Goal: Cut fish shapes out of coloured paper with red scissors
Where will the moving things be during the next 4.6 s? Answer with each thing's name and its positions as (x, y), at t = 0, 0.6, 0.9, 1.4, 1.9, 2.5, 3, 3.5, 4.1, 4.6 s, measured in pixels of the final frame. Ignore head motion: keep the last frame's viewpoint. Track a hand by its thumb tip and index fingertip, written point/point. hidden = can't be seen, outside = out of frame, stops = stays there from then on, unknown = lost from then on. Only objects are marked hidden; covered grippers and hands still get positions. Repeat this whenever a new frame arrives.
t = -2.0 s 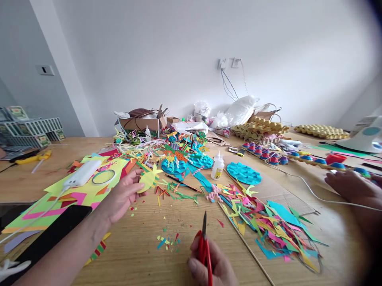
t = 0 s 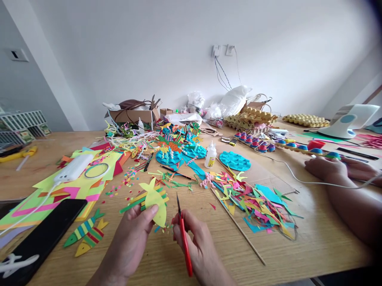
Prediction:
red-handled scissors: (183, 234) (178, 240) (179, 240) (179, 239) (180, 239) (181, 241) stops
yellow paper fish with green stripes: (155, 203) (158, 203) (160, 204) (161, 205) (161, 205) (161, 208) (163, 210) (162, 212) (163, 217) (163, 217)
left hand: (160, 202)/(159, 201) (165, 204)/(163, 204) (167, 205)/(165, 207) (167, 205)/(166, 208) (167, 207)/(165, 209) (167, 209)/(167, 210) (171, 211)/(170, 211) (170, 211)/(171, 209) (170, 222)/(172, 216) (171, 220)/(173, 216)
right hand: (174, 223)/(177, 234) (171, 233)/(178, 249) (171, 233)/(179, 248) (173, 232)/(180, 249) (172, 230)/(182, 249) (172, 233)/(178, 252) (173, 234)/(180, 252) (173, 234)/(185, 253) stops

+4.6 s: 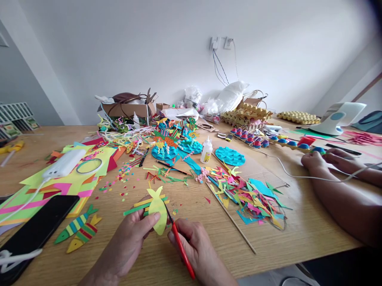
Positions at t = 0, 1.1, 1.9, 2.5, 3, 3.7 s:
yellow paper fish with green stripes: (158, 211) (158, 212) (159, 216) (159, 218) stops

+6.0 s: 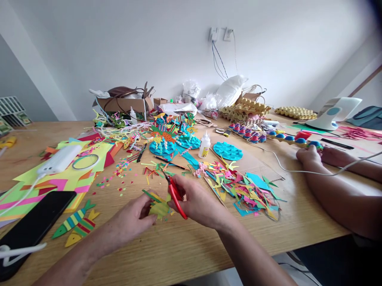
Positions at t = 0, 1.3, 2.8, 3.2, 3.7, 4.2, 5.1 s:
red-handled scissors: (173, 193) (183, 196) (173, 228) stops
yellow paper fish with green stripes: (159, 207) (151, 194) (150, 191) (151, 191) (151, 191) (150, 193) (152, 195)
left hand: (158, 216)/(159, 207) (164, 200)/(165, 193) (162, 197)/(160, 200) (163, 197)/(161, 201) stops
right hand: (172, 202)/(175, 198) (166, 200)/(172, 196) (161, 219)/(170, 238) (162, 218)/(172, 238) (162, 219)/(173, 237) (163, 222)/(172, 238) (164, 218)/(173, 237)

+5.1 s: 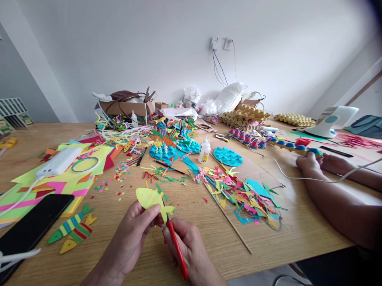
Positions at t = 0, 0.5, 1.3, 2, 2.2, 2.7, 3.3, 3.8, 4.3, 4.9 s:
yellow paper fish with green stripes: (152, 201) (153, 205) (153, 208) (149, 213) (150, 213) (153, 211) (151, 213) (151, 216) (151, 217) (153, 220)
left hand: (162, 204)/(159, 209) (163, 209)/(161, 214) (163, 212)/(161, 215) (158, 211)/(156, 215) (159, 211)/(156, 215) (162, 210)/(160, 214) (161, 211)/(158, 217) (161, 214)/(157, 219) (160, 216)/(156, 221) (163, 218)/(160, 224)
right hand: (163, 225)/(172, 245) (163, 228)/(167, 247) (163, 230)/(174, 250) (163, 237)/(172, 251) (163, 234)/(172, 252) (164, 232)/(172, 252) (163, 234)/(175, 251) (161, 238)/(173, 254) (166, 236)/(177, 251) (163, 237)/(171, 253)

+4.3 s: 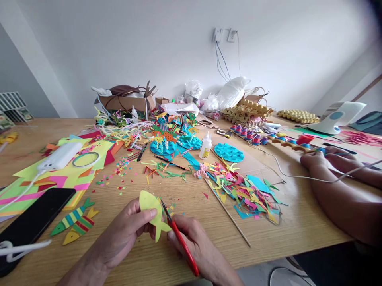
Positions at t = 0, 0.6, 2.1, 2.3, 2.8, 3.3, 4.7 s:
yellow paper fish with green stripes: (152, 211) (154, 214) (154, 219) (154, 220) (154, 220) (147, 221) (80, 203)
left hand: (161, 210)/(157, 215) (164, 212)/(161, 218) (163, 216)/(161, 226) (162, 215)/(162, 222) (162, 216)/(160, 223) (156, 217)/(152, 226) (68, 195)/(80, 196)

